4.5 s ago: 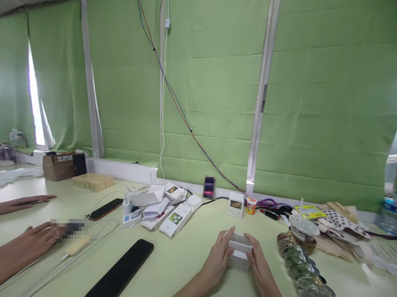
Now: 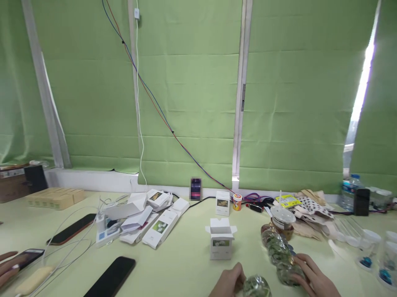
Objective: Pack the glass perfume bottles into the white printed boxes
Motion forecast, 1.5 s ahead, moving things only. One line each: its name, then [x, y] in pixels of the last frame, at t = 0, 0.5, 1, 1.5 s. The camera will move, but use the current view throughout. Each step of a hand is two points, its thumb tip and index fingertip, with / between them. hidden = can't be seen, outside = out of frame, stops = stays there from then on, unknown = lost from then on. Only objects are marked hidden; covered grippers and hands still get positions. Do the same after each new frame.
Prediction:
round glass perfume bottle: [256, 288] outside [250, 296] [251, 294]
small gold bottle cap: hidden [307, 274] [308, 278] [310, 282]
left hand: outside/[245, 285] outside/[250, 293] outside/[244, 295] outside/[247, 293]
right hand: [294, 270]/[288, 260] [307, 271]/[308, 266] unknown

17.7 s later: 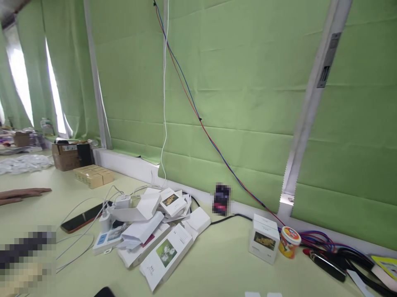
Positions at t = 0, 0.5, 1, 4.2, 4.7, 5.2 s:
white printed perfume box: [263, 295] [263, 295] [263, 295] outside outside outside

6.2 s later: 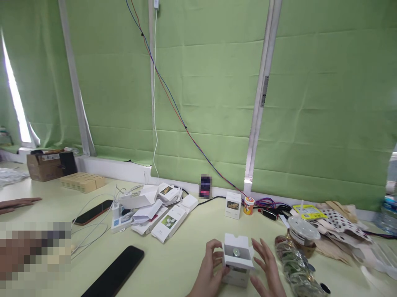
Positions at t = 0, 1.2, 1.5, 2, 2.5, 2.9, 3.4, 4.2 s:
white printed perfume box: [237, 263] [238, 268] [248, 278] [248, 280] [244, 283] [244, 284] [243, 285] [236, 275]
left hand: [228, 267]/[222, 247] [227, 275]/[235, 260] [237, 295]/[241, 281] outside/[240, 254] outside/[238, 259] outside/[239, 260] outside/[238, 264] [231, 281]/[243, 266]
right hand: [256, 269]/[261, 242] [252, 278]/[244, 260] [260, 271]/[252, 264] [264, 267]/[254, 259] [260, 271]/[253, 261] [257, 274]/[253, 259] [259, 275]/[252, 258] [250, 296]/[244, 255]

